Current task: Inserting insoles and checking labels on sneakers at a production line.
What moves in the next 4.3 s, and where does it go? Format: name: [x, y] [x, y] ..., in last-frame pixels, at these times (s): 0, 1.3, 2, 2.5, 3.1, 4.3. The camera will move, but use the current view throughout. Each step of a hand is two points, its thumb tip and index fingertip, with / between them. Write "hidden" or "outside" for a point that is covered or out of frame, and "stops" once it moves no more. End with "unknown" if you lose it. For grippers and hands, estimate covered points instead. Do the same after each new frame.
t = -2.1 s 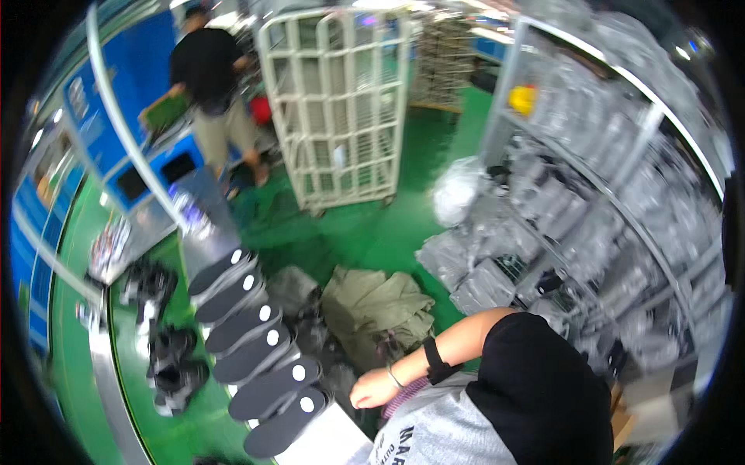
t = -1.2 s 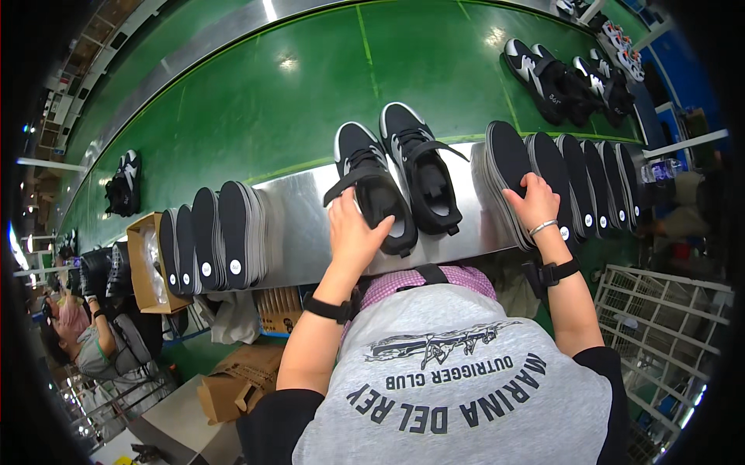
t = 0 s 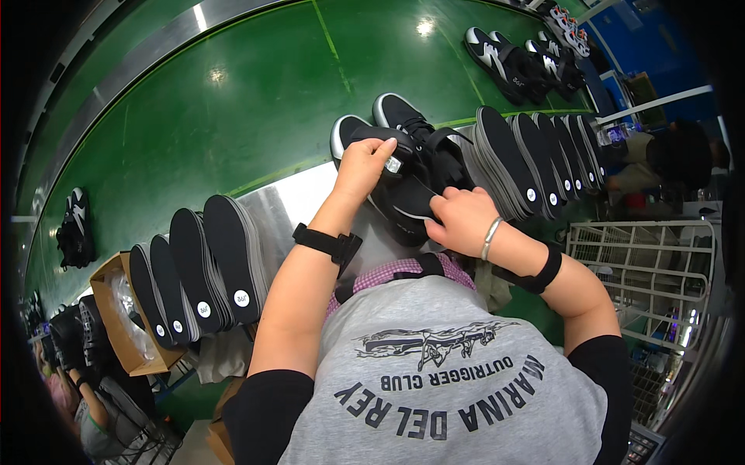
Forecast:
black and grey sneaker, left foot: [378, 180] [383, 188] [357, 191] [343, 177] stops
black and grey sneaker, right foot: [424, 144] [424, 144] [424, 144] [424, 144] [424, 144] [415, 176]
black insole with size sticker: [411, 203] [404, 211] [367, 211] [345, 207] hidden hidden
black insole with size sticker: [505, 156] [505, 156] [505, 156] [505, 156] [505, 156] [437, 231]
left hand: [393, 142]/[392, 154] [396, 146]/[394, 156] [380, 141]/[368, 150] [304, 229]/[306, 224] [370, 201]/[357, 160] [432, 163]/[421, 160]
right hand: [433, 227]/[444, 216] [419, 250]/[410, 214] [429, 177]/[430, 183] [416, 224]/[410, 209] [440, 188]/[440, 172] [422, 206]/[429, 202]

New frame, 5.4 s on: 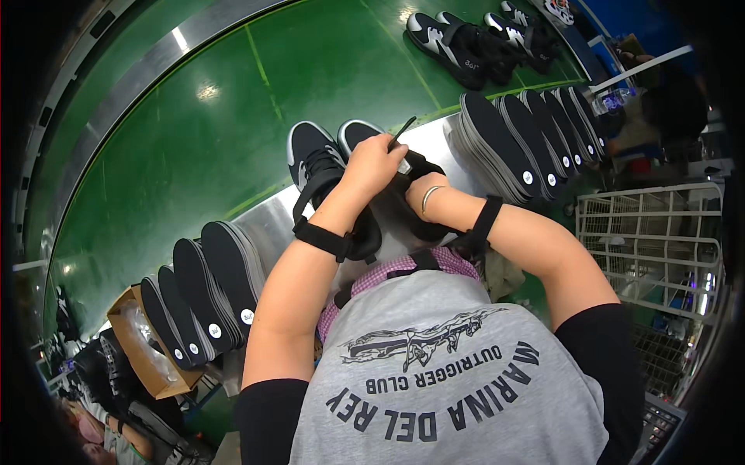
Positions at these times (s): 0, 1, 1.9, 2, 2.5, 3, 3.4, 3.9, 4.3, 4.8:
black and grey sneaker, left foot: [324, 184] [324, 184] [324, 184] [324, 184] [227, 150] [195, 138] stops
black and grey sneaker, right foot: [393, 177] [397, 189] [381, 186] [364, 189] [282, 156] [226, 116] stops
black and grey sneaker, left foot: [446, 50] [446, 50] [446, 50] [446, 50] [446, 50] [439, 51] [426, 12] [377, 163] [377, 170] [387, 176]
black and grey sneaker, right foot: [477, 46] [477, 46] [477, 46] [477, 46] [477, 46] [471, 42] [465, 21] [438, 146] [435, 155] [435, 155]
black insole with size sticker: [497, 142] [497, 142] [497, 142] [497, 142] [497, 142] [497, 142] [497, 142] [497, 142] [483, 137] [489, 111]
left hand: [405, 148]/[393, 147] [396, 152]/[392, 150] [176, 268]/[160, 262] [311, 237]/[281, 208] [262, 169]/[252, 132] [348, 219]/[320, 204] [366, 204]/[345, 198] [409, 194]/[370, 165] [376, 198]/[388, 179] [396, 165]/[391, 152]
right hand: [429, 212]/[424, 207] [443, 169]/[438, 176] [415, 225]/[406, 198] [399, 230]/[392, 204] [456, 117]/[450, 102] [461, 84]/[458, 72] [453, 47]/[451, 40] [434, 223]/[438, 204] [494, 153]/[500, 140] [508, 135]/[517, 127]

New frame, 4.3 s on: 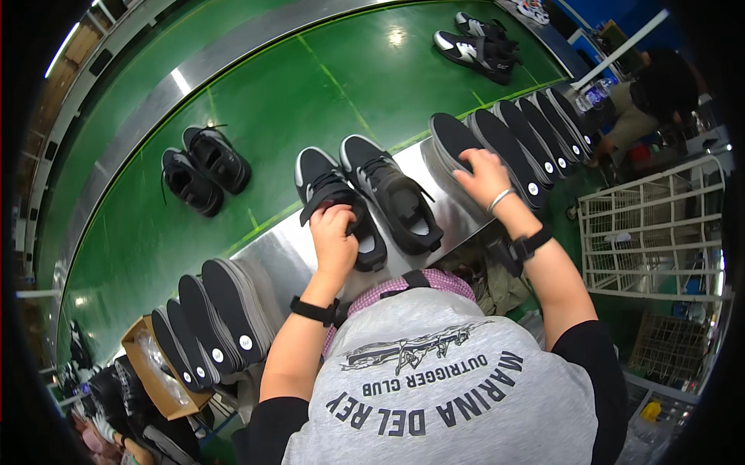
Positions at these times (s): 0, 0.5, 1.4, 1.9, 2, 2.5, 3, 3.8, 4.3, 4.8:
black and grey sneaker, left foot: [338, 207] [347, 212] [357, 221] [351, 219] [353, 219] [354, 222] [352, 221] [341, 224] [326, 217] [305, 217]
black insole with size sticker: [466, 153] [466, 127] [399, 228] [381, 225] [382, 225] [389, 232] [388, 235] [304, 245] stops
left hand: [343, 233]/[351, 214] [355, 201]/[349, 188] [347, 194]/[348, 192] [347, 193]/[347, 190] [349, 194]/[348, 190] [348, 192]/[346, 189] [351, 199]/[353, 196] [134, 328]/[123, 334] [368, 273]/[362, 258] [393, 224]/[369, 166]
right hand: [460, 173]/[466, 158] [468, 152]/[477, 142] [413, 255]/[415, 241] [393, 247]/[391, 240] [396, 245]/[392, 240] [406, 274]/[395, 243] [367, 215]/[369, 220] [437, 213]/[438, 194] [420, 192]/[416, 202] [416, 190]/[416, 194]

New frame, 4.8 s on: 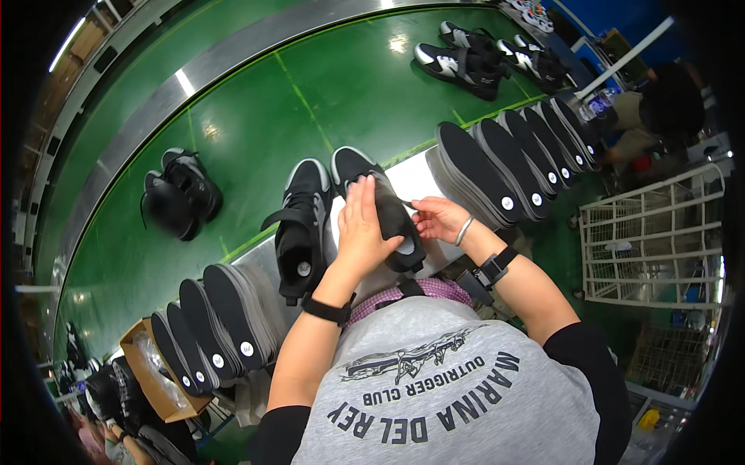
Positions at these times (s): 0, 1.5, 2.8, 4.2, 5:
black and grey sneaker, right foot: [378, 209] [395, 216] [398, 223] [389, 220] [392, 211]
black insole with size sticker: [477, 170] [462, 264] [424, 242] [403, 240] hidden
left hand: [392, 237]/[368, 179] [400, 201]/[398, 203] [400, 203]/[397, 205] [386, 197]/[380, 200] [138, 340]/[127, 343]
right hand: [416, 202]/[416, 206] [436, 252]/[444, 247] [429, 252]/[430, 246] [426, 211]/[424, 218] [422, 241]/[418, 220]

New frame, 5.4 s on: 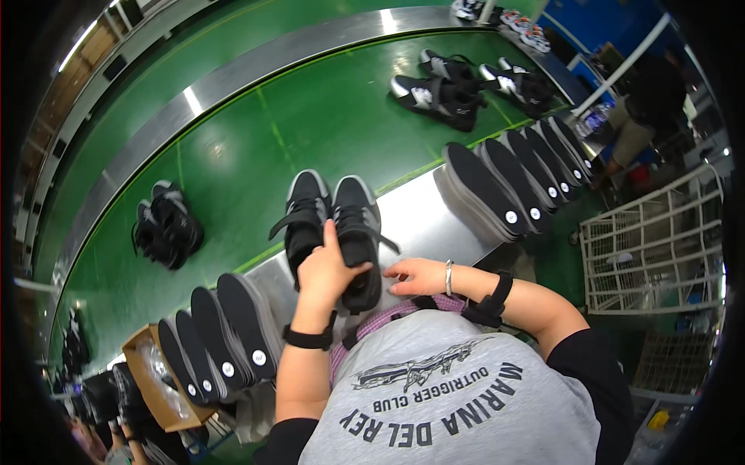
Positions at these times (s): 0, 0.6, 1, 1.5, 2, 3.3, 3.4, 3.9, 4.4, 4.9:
black and grey sneaker, left foot: [307, 227] [219, 190] stops
black and grey sneaker, right foot: [356, 238] [253, 173] stops
black and grey sneaker, left foot: [434, 101] [434, 101] [434, 101] [435, 102] [360, 164] [376, 234] stops
black and grey sneaker, right foot: [451, 72] [451, 72] [451, 72] [453, 68] [401, 110] [421, 194] stops
black insole with size sticker: [482, 186] [482, 186] [482, 186] [482, 186] hidden [428, 249] [408, 251] [408, 251] [396, 251] [398, 254]
left hand: [350, 264]/[325, 224] [278, 123]/[307, 102] [641, 42]/outside [707, 131]/[640, 27] [402, 223]/[375, 207] [371, 209]/[374, 218] [373, 210]/[372, 219] [365, 216]/[362, 219] [367, 218]/[366, 216] [368, 215]/[367, 216]
right hand: [394, 290]/[387, 272] [485, 161]/[483, 156] [477, 103]/[477, 91] [467, 99]/[466, 96] [421, 157]/[426, 152] [465, 255]/[471, 249] [435, 262]/[440, 257] [436, 273]/[440, 251] [410, 262]/[408, 258] [429, 275]/[424, 263]

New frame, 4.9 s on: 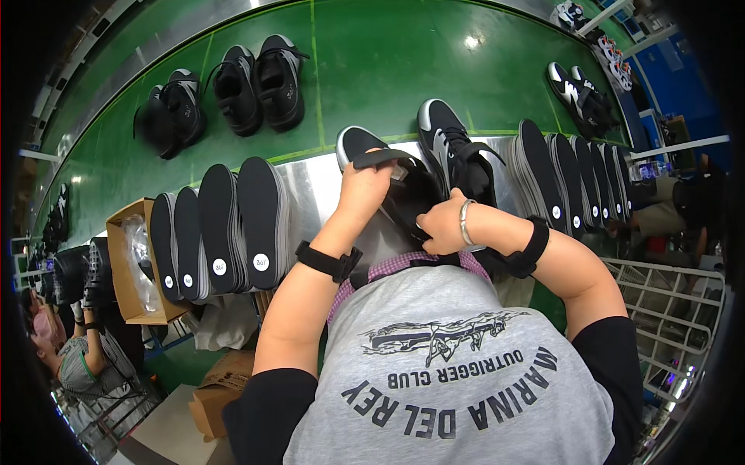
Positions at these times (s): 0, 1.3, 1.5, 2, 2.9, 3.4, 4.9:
black and grey sneaker, left foot: [390, 186] [374, 175] [374, 175] [373, 173] [365, 159] stops
black and grey sneaker, right foot: [458, 156] [458, 156] [458, 156] [458, 156] [463, 175] [454, 182] [452, 183]
black insole with size sticker: [410, 209] [394, 188] stops
black insole with size sticker: [540, 172] [540, 172] [540, 172] [540, 172] [581, 184] [505, 234] [467, 214]
left hand: [393, 159]/[391, 159] [272, 197]/[280, 185] [130, 229]/[108, 237] [403, 237]/[397, 220] [465, 167]/[457, 146] [460, 167]/[455, 161] [455, 168]/[450, 167]
right hand: [432, 243]/[430, 228] [476, 189]/[475, 189] [493, 190]/[496, 180] [495, 187]/[495, 178] [588, 183]/[581, 184] [490, 220]/[492, 225] [477, 232]/[474, 220]

